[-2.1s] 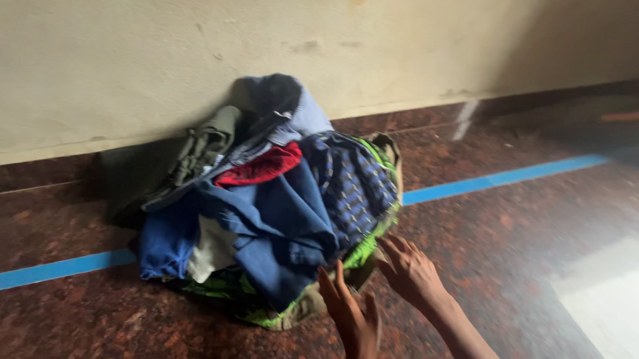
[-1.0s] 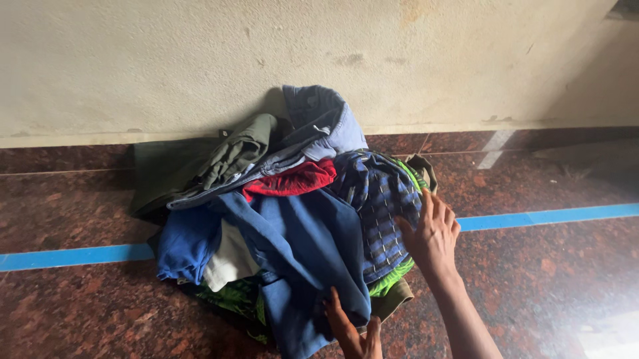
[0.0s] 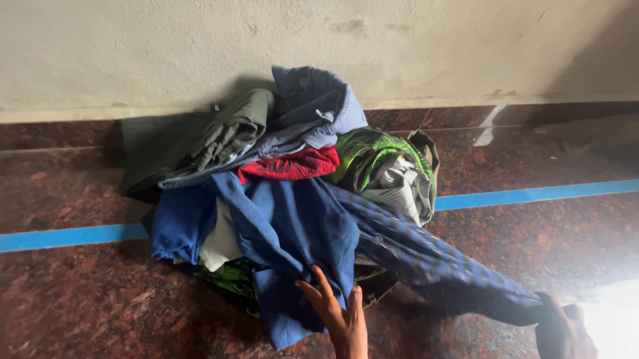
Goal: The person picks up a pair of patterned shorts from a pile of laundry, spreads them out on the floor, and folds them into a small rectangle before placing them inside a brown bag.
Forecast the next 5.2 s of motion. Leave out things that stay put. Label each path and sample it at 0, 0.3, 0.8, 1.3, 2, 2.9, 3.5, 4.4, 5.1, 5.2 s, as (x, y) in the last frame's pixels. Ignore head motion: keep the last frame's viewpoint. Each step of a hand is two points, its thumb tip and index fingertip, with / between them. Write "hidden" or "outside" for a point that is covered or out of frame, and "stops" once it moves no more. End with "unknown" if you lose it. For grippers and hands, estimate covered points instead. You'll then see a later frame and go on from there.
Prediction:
blue patterned drawstring shorts: (431, 261) (400, 253) (406, 263) (408, 307) (469, 341) outside outside outside outside outside
left hand: (357, 286)/(313, 266) (357, 284)/(311, 265) (377, 284)/(360, 258) (377, 291)/(365, 261) (393, 290)/(397, 253) outside outside/(466, 349) outside/(467, 351) stops
right hand: (530, 322)/(524, 289) (447, 288)/(460, 251) (438, 299)/(436, 276) (409, 294)/(413, 272) outside/(520, 321) outside outside outside outside outside

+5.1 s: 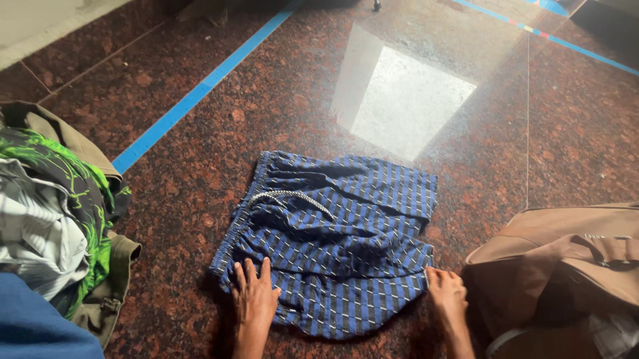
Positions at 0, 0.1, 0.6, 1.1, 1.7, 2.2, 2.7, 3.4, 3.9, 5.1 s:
blue patterned drawstring shorts: (334, 242) (332, 240) (337, 250) (338, 249) (345, 246) (346, 257) (348, 244) (352, 248) (346, 255) (334, 268)
left hand: (278, 291)/(264, 259) (278, 289)/(265, 258) (282, 290)/(267, 257) (285, 291)/(271, 253) (347, 271)/(342, 258) (348, 236)/(343, 214) (303, 270)/(282, 244) (309, 284)/(297, 254) (305, 286)/(285, 254) (289, 274)/(274, 249)
right hand: (427, 269)/(432, 265) (395, 277)/(402, 268) (440, 291)/(446, 288) (450, 250)/(449, 252) (374, 297)/(385, 274) (386, 329)/(399, 301) (372, 267)/(378, 247) (327, 283)/(334, 258) (458, 287)/(461, 282) (418, 243)/(431, 241)

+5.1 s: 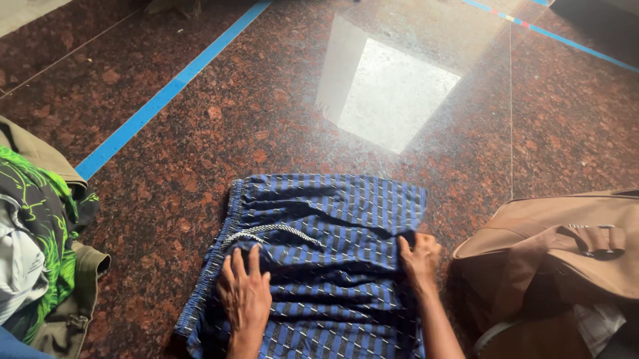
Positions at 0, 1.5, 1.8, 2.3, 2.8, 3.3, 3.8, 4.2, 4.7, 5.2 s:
blue patterned drawstring shorts: (318, 267) (327, 268) (329, 264) (329, 270) (333, 266) (331, 256) (326, 248) (326, 248) (329, 254) (329, 258)
left hand: (270, 275)/(254, 250) (317, 301)/(313, 265) (318, 303)/(313, 267) (316, 298)/(312, 258) (318, 297)/(312, 258) (319, 296)/(313, 258) (317, 289)/(310, 257) (289, 272)/(277, 244) stops
right hand: (403, 238)/(416, 235) (437, 211)/(444, 211) (442, 175)/(445, 174) (388, 234)/(408, 219) (356, 196)/(354, 193) (337, 166)/(340, 160) (296, 174)/(294, 162) (341, 200)/(348, 181) (393, 224)/(412, 209) (344, 299)/(356, 273)

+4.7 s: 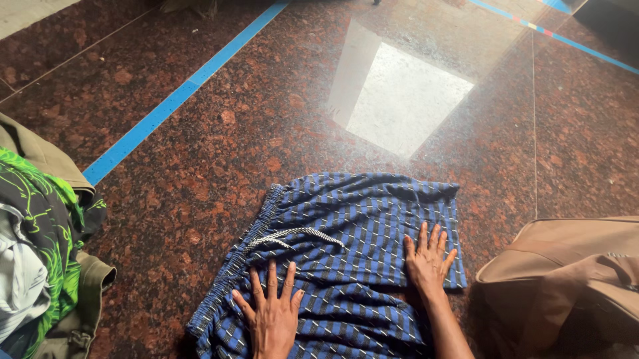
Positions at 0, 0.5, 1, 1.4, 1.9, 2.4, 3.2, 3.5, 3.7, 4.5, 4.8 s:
blue patterned drawstring shorts: (341, 271) (342, 276) (352, 251) (351, 241) (347, 250) (343, 249) (352, 255) stops
left hand: (301, 292)/(292, 264) (302, 293)/(293, 262) (290, 291)/(278, 263) (288, 285)/(269, 259) (270, 301)/(253, 274) (275, 311)/(261, 279) (272, 307)/(258, 277) stops
right hand: (408, 239)/(428, 224) (357, 320)/(371, 294) (373, 250)/(377, 227) (353, 280)/(363, 254) (409, 299)/(422, 279) (443, 279)/(448, 281) (415, 307)/(420, 290) (415, 303)/(434, 283) (320, 299)/(329, 271) (373, 282)/(383, 257) (410, 280)/(420, 261)

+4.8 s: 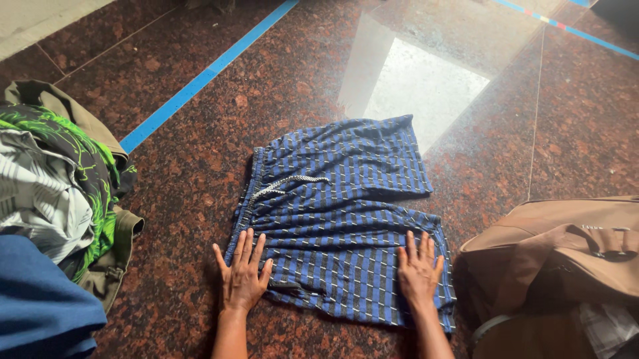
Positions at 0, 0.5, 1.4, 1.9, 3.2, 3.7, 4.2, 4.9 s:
blue patterned drawstring shorts: (344, 219) (343, 220) (346, 221) (349, 225) (337, 222) (339, 222) (339, 222) (345, 238)
left hand: (270, 260)/(262, 234) (266, 257)/(254, 236) (257, 262)/(254, 234) (261, 260)/(258, 233) (287, 245)/(277, 221) (295, 260)/(282, 231) (288, 264)/(278, 233) (288, 255)/(279, 226)
right hand: (400, 250)/(411, 233) (430, 228)/(437, 229) (372, 234)/(383, 217) (327, 259)/(335, 234) (338, 228)/(337, 218) (403, 245)/(413, 228) (327, 189)/(334, 171) (288, 188)/(290, 178)

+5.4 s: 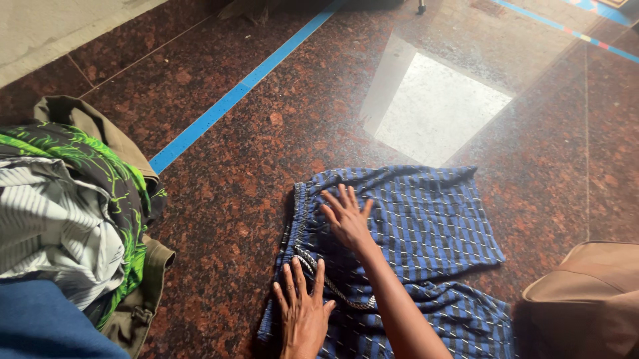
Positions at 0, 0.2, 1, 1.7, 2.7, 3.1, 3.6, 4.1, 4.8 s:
blue patterned drawstring shorts: (389, 273) (387, 269) (383, 281) (388, 290) (383, 305) (394, 281) (382, 243) (378, 250) (370, 316)
left hand: (334, 302)/(319, 261) (335, 301)/(319, 265) (328, 300)/(313, 267) (277, 307)/(260, 278) outside/(262, 357) (251, 320)/(254, 298) (279, 250)/(265, 233) (326, 282)/(309, 250) (326, 291)/(312, 256)
right hand: (325, 208)/(326, 191) (382, 219)/(391, 200) (479, 264)/(496, 249) outside outside (550, 282)/(542, 269) (478, 185)/(475, 178) (426, 237)/(435, 215) (478, 297)/(489, 287)

